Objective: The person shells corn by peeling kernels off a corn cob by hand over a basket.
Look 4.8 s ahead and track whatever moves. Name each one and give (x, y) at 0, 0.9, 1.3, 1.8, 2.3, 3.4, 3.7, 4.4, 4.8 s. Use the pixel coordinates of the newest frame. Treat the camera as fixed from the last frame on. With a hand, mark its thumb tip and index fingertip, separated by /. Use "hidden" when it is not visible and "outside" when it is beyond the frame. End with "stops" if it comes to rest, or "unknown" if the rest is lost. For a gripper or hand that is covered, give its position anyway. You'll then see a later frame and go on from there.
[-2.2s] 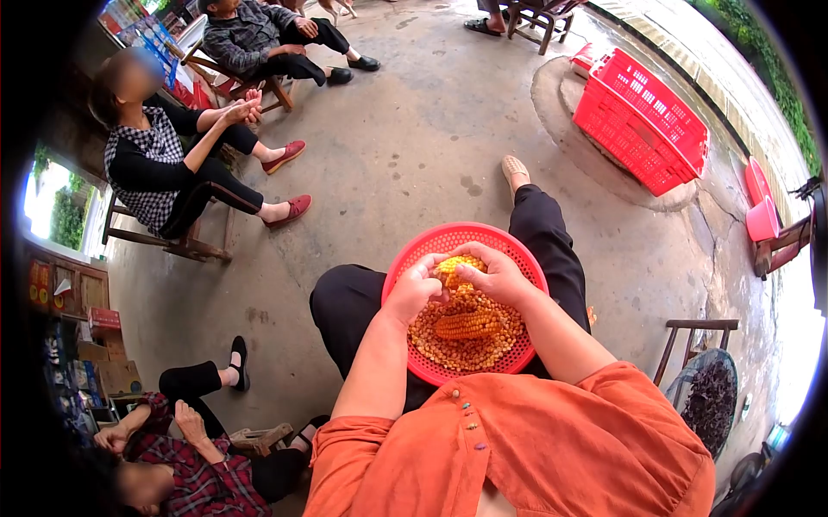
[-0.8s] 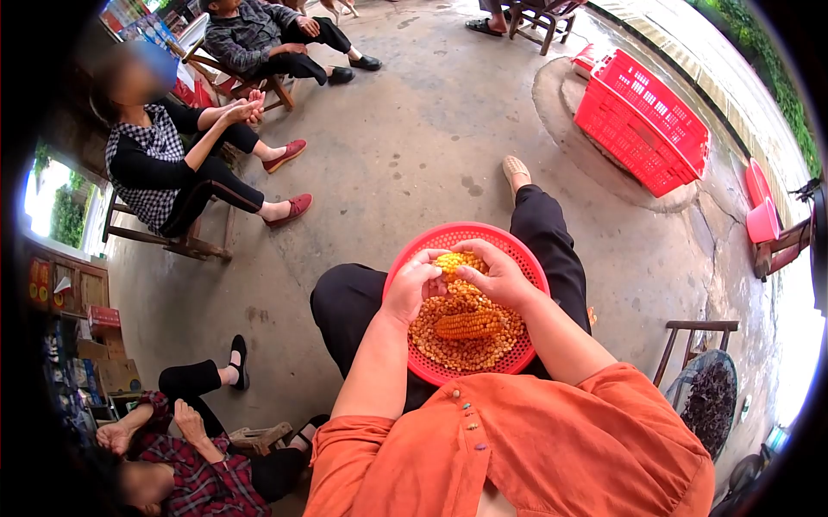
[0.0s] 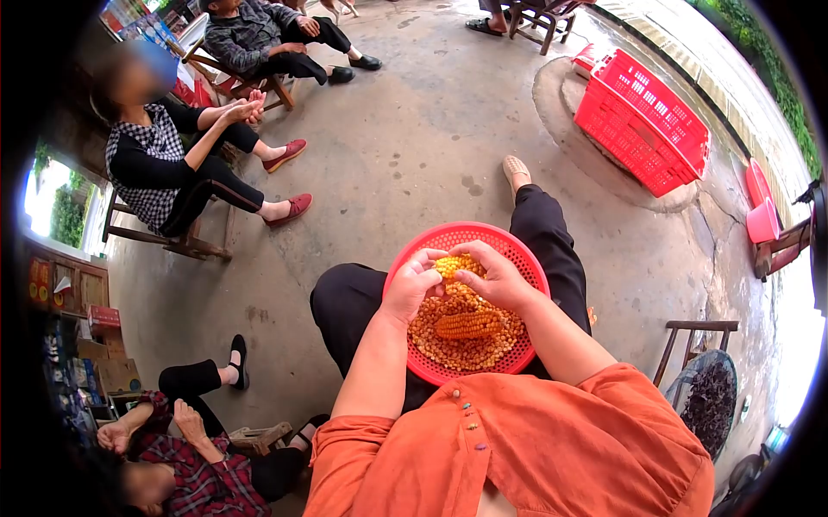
left hand: (439, 275)/(446, 256) (435, 268)/(449, 251) (440, 274)/(449, 258) (439, 278)/(445, 263) (441, 279)/(450, 260) (438, 274)/(451, 256) (458, 274)/(458, 250) stops
right hand: (457, 274)/(454, 253) (463, 262)/(458, 248) (459, 273)/(456, 251) (455, 279)/(452, 260) (460, 269)/(457, 251) (468, 254)/(460, 253) (470, 249)/(461, 253) (472, 246)/(474, 243) (494, 181)/(493, 170)

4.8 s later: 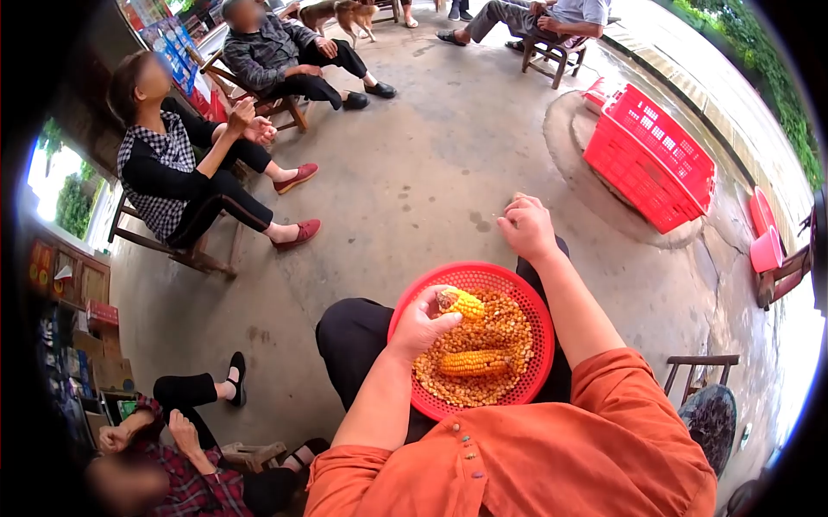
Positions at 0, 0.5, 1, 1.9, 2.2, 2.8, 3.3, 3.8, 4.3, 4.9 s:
left hand: (460, 316)/(456, 291) (453, 319)/(451, 283) (443, 316)/(448, 290) (448, 307)/(455, 290) (446, 310)/(455, 292) (445, 316)/(454, 292) (449, 317)/(456, 297) (451, 320)/(457, 293) stops
right hand: (504, 222)/(504, 211) (469, 313)/(456, 293) (462, 317)/(457, 287) (470, 317)/(461, 287) (472, 319)/(462, 290) (467, 321)/(462, 293) (468, 325)/(461, 296) (465, 325)/(461, 297) (468, 329)/(462, 299) (467, 334)/(460, 304)

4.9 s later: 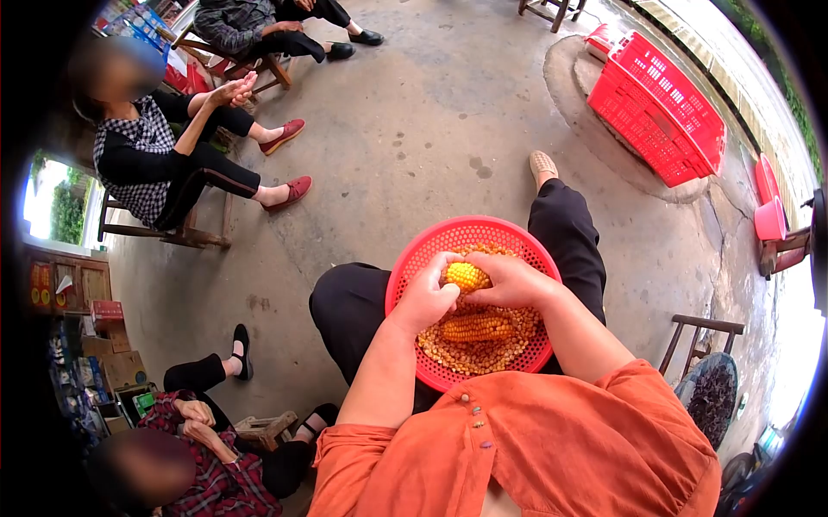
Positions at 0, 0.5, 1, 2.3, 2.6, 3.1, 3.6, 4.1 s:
right hand: (473, 299)/(464, 264) (470, 294)/(464, 262) (471, 283)/(466, 256) (469, 281)/(462, 254) (467, 283)/(461, 255) (467, 284)/(461, 257) (467, 292)/(462, 260) (466, 284)/(463, 260)

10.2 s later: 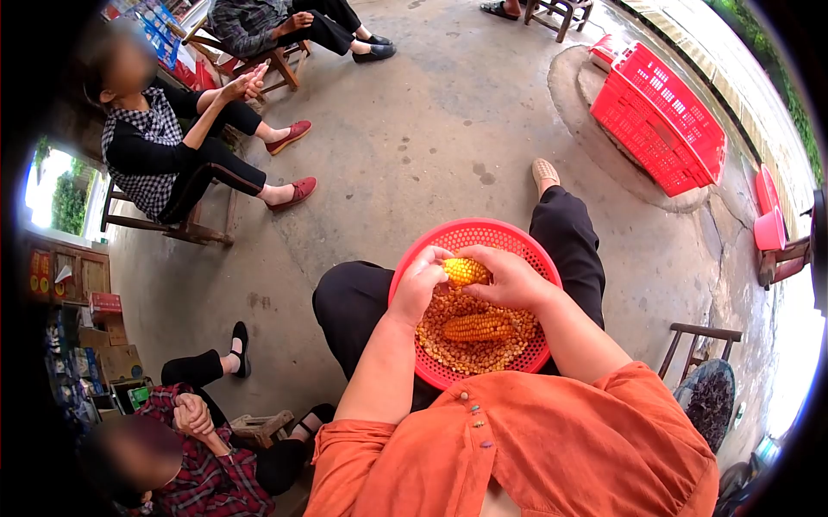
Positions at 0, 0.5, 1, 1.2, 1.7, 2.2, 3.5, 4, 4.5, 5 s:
partly shelled yellow corn cob: (464, 271) (462, 272) (464, 266) (467, 262) (470, 265) (465, 272) (467, 272) (469, 266) (492, 232) (513, 214)
left hand: (443, 271)/(452, 258) (445, 279)/(453, 259) (445, 284)/(455, 256) (444, 273)/(454, 249) (445, 266)/(456, 256) (449, 277)/(460, 257) (446, 277)/(458, 260) (448, 277)/(457, 256) (428, 256)/(438, 238) (481, 312)/(493, 289)
right hand: (469, 289)/(462, 257) (475, 291)/(463, 257) (472, 286)/(465, 254) (472, 281)/(466, 247) (474, 285)/(465, 250) (471, 290)/(460, 255) (471, 291)/(463, 257) (469, 287)/(467, 254) (501, 232)/(486, 229) (509, 220)/(517, 205)

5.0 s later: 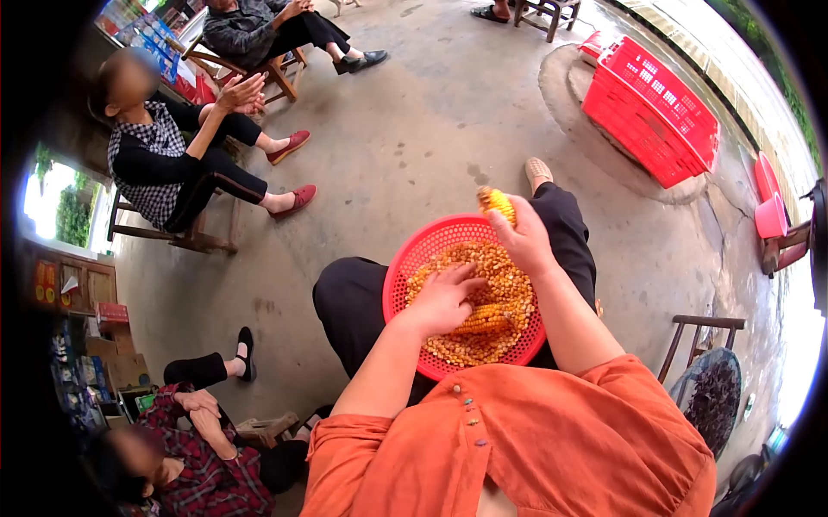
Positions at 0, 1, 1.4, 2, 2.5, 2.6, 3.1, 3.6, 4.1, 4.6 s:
partly shelled yellow corn cob: (497, 207) (495, 233) (485, 216) (482, 218) (475, 233) (476, 236) (481, 231) (485, 229) (462, 289) (455, 289)
whole orange corn cob: (484, 318) (495, 359) (481, 356) (481, 356) (481, 356) (468, 369) (447, 371) (442, 358) stops
left hand: (472, 303)/(483, 281) (504, 359)/(509, 333) (463, 298)/(462, 273) (491, 290)/(462, 254) (503, 341)/(497, 307) (489, 346)/(486, 313) (477, 358)/(491, 351) (439, 272)/(450, 247) (432, 294)/(439, 272) (441, 297)/(444, 272)
right hand: (492, 212)/(501, 198) (493, 243)/(503, 232) (480, 221)/(492, 218) (476, 225)/(492, 222) (469, 240)/(480, 218) (471, 244)/(479, 218) (476, 241)/(485, 221) (481, 241)/(488, 221) (465, 305)/(456, 286) (458, 309)/(455, 274)

